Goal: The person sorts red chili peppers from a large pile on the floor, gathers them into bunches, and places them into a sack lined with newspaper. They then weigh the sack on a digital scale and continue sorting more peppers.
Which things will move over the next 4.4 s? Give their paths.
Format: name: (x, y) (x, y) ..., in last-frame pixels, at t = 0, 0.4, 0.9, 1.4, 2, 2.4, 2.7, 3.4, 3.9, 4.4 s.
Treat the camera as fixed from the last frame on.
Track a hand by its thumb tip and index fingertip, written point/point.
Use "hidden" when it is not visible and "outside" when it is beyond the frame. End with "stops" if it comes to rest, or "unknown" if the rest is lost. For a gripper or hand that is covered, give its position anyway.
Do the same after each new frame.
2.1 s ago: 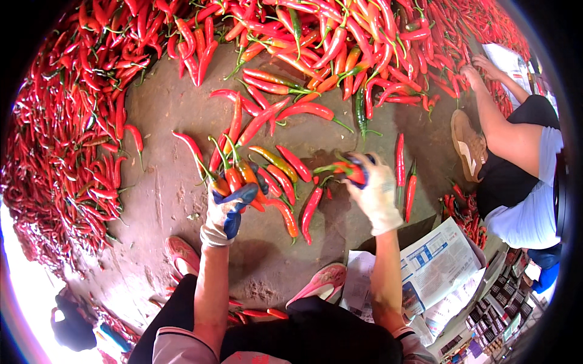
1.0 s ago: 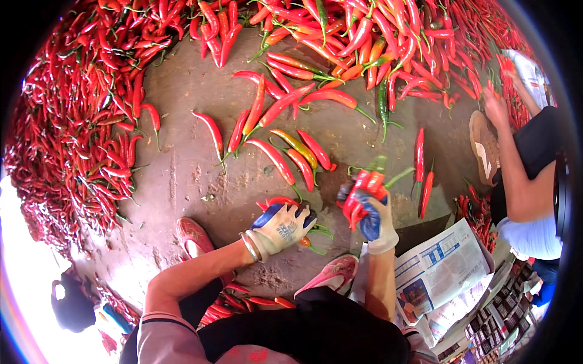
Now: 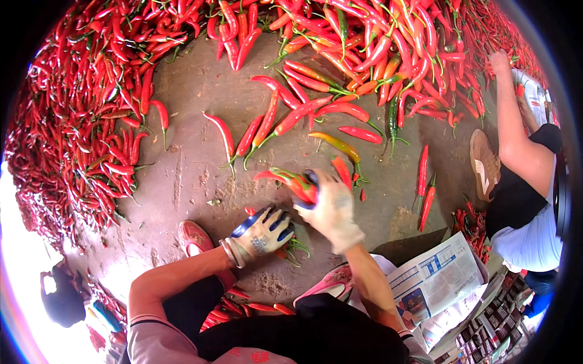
bunch of orange-red chili peppers: (273, 237) (271, 238) (273, 230) (337, 153) (323, 181) (438, 231) (454, 321) (426, 302) (426, 270) hidden
bunch of red chili peppers: (301, 187) (405, 188) (356, 192) (337, 185) (346, 205) (449, 263) (441, 331) (420, 305) (422, 272) hidden
yellow-green chili pepper: (337, 144) (337, 144) (337, 144) (346, 154) (349, 172) (479, 236) hidden hidden hidden hidden
left hand: (278, 238)/(290, 230) (277, 234)/(288, 225) (275, 226)/(287, 211) (331, 159)/(341, 134) (334, 199)/(335, 183) (454, 276)/(459, 236) (448, 332)/(461, 314) (435, 302)/(436, 297) (436, 310)/(438, 305) (412, 190)/(419, 167)
right hand: (299, 201)/(312, 171) (387, 198)/(411, 182) (345, 188)/(353, 178) (341, 171)/(341, 166) (345, 195)/(341, 190) (446, 266)/(449, 247) (446, 332)/(450, 319) (425, 302)/(431, 286) (417, 280)/(413, 268) (454, 297)/(455, 280)

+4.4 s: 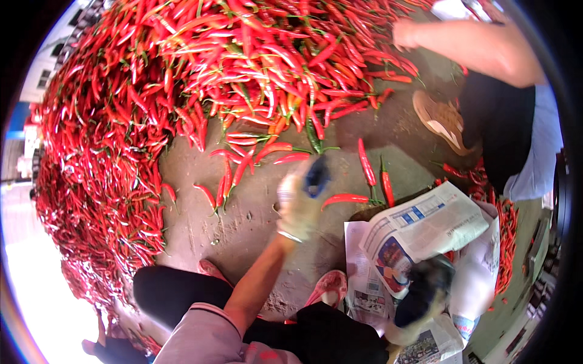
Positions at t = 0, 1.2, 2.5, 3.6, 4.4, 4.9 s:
bunch of orange-red chili peppers: hidden hidden (214, 195) (241, 188) (256, 147) (257, 168)
bunch of red chili peppers: hidden (259, 197) (260, 237) (257, 153) (323, 159) (341, 149)
left hand: (330, 184)/(324, 164) (204, 199)/(197, 192) (215, 206)/(220, 197) (247, 192)/(254, 181) (255, 151)/(260, 143) (256, 176)/(258, 155)
right hand: (430, 270)/(430, 251) (266, 198)/(252, 190) (264, 242)/(255, 227) (260, 163)/(263, 145) (313, 161)/(314, 155) (329, 155)/(337, 148)

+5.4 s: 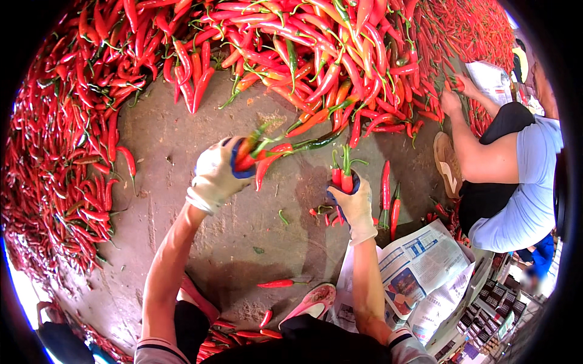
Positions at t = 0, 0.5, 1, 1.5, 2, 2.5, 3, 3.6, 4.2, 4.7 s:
bunch of orange-red chili peppers: (246, 153) (261, 167) (254, 179) (239, 178) (301, 158) (320, 189) (448, 303) (386, 287) (433, 309) hidden
bunch of red chili peppers: (343, 184) (325, 151) (330, 135) (339, 169) (323, 183) (358, 216) (427, 319) (405, 291) (405, 291) hidden
dark green chili pepper: (319, 141) (311, 158) (317, 126) (323, 157) hidden hidden hidden hidden hidden hidden
left hand: (254, 167)/(250, 143) (251, 179)/(256, 156) (243, 184)/(250, 167) (252, 191)/(248, 171) (302, 179)/(294, 159) (349, 222)/(349, 201) (439, 315)/(444, 296) (392, 291)/(393, 289) (408, 207)/(412, 181) (180, 79)/(171, 77)
right hand: (329, 187)/(339, 174) (327, 161)/(331, 138) (317, 146)/(330, 125) (322, 178)/(326, 164) (313, 179)/(313, 178) (355, 210)/(352, 205) (441, 315)/(441, 308) (416, 322)/(419, 311) (431, 259)/(430, 242) (217, 83)/(233, 60)

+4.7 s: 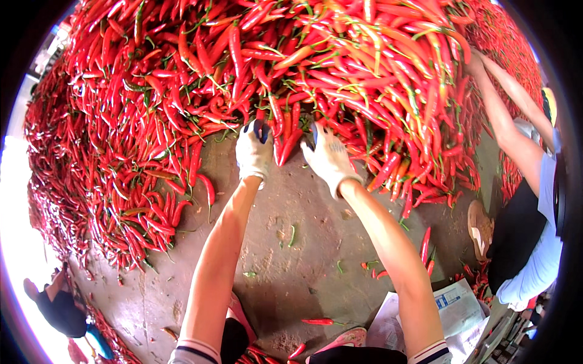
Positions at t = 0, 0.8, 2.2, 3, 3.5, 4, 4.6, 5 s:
bunch of orange-red chili peppers: hidden (292, 189) (270, 226) (297, 232) (343, 241) (331, 210) (332, 163) (321, 209)
bunch of red chili peppers: hidden (310, 187) (306, 184) (373, 208) (399, 239) (394, 232) (357, 165) (361, 215)
left hand: (270, 131)/(261, 126) (302, 202)/(294, 191) (280, 232)/(276, 226) (298, 228)/(310, 221) (349, 248)/(357, 242) (340, 228)/(327, 206) (341, 167)/(340, 170) (331, 217)/(330, 213)
right hand: (305, 145)/(319, 126) (307, 187)/(309, 174) (304, 195)/(313, 181) (363, 210)/(361, 201) (391, 238)/(390, 228) (386, 232)/(384, 223) (349, 173)/(354, 172) (354, 215)/(353, 209)

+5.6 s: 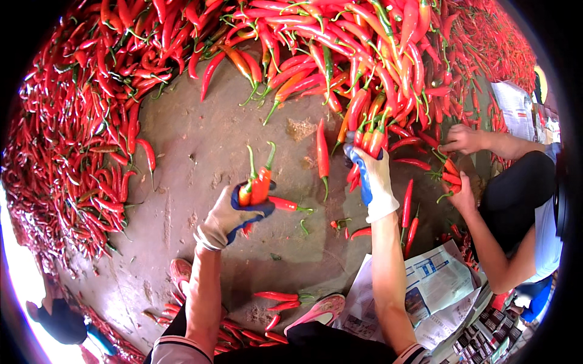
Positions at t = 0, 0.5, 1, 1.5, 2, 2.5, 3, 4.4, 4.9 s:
bunch of orange-red chili peppers: (255, 191) (237, 184) (272, 215) (358, 226) (346, 111) (308, 158) (249, 187) (244, 179) (247, 170)
bunch of red chili peppers: (367, 146) (333, 166) (319, 173) (401, 206) (379, 137) (346, 169) (366, 188) (304, 188) (310, 162)
left hand: (270, 208)/(268, 185) (256, 202)/(246, 187) (265, 221)/(270, 200) (344, 234)/(344, 205) (353, 124)/(345, 114) (322, 165)/(320, 162) (262, 198)/(249, 184) (254, 186)/(248, 174) (256, 177)/(246, 166)
right hand: (352, 146)/(353, 135) (342, 164)/(328, 146) (329, 179)/(328, 162) (397, 216)/(404, 200) (366, 133)/(368, 131) (336, 168)/(336, 167) (346, 191)/(350, 181) (313, 189)/(301, 168) (296, 174)/(307, 161)

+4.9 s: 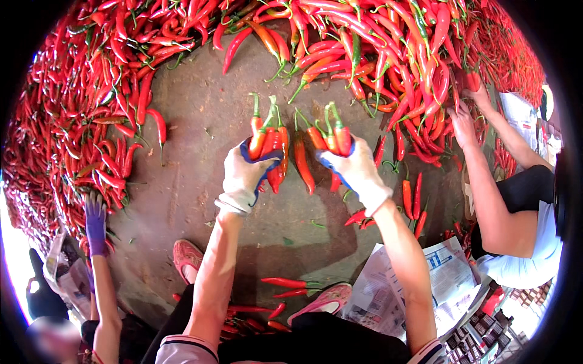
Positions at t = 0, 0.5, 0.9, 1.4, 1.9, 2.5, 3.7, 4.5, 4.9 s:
bunch of orange-red chili peppers: (268, 149) (286, 172) (319, 186) (465, 307) (404, 327) hidden hidden hidden hidden
bunch of red chili peppers: (334, 146) (321, 175) (340, 205) (445, 321) (408, 337) hidden hidden hidden hidden
orange-red chili pepper: hidden hidden hidden hidden hidden hidden (393, 162) (315, 125) (255, 143)
loose cluster of red chili peppers: hidden hidden hidden hidden hidden hidden (418, 138) (359, 137) (319, 147)
left hand: (277, 157)/(266, 145) (293, 183)/(292, 174) (328, 205)/(328, 187) (453, 325)/(466, 301) (404, 342)/(395, 336) (434, 355)/(440, 345) (390, 173)/(396, 153) (324, 144)/(329, 119) (260, 151)/(263, 127)
right hand: (320, 157)/(330, 145) (308, 170)/(311, 173) (342, 190)/(340, 182) (447, 317)/(447, 309) (411, 333)/(414, 327) (396, 325)/(407, 321) (416, 221)/(423, 211) (361, 171)/(375, 149) (400, 181)/(415, 163)

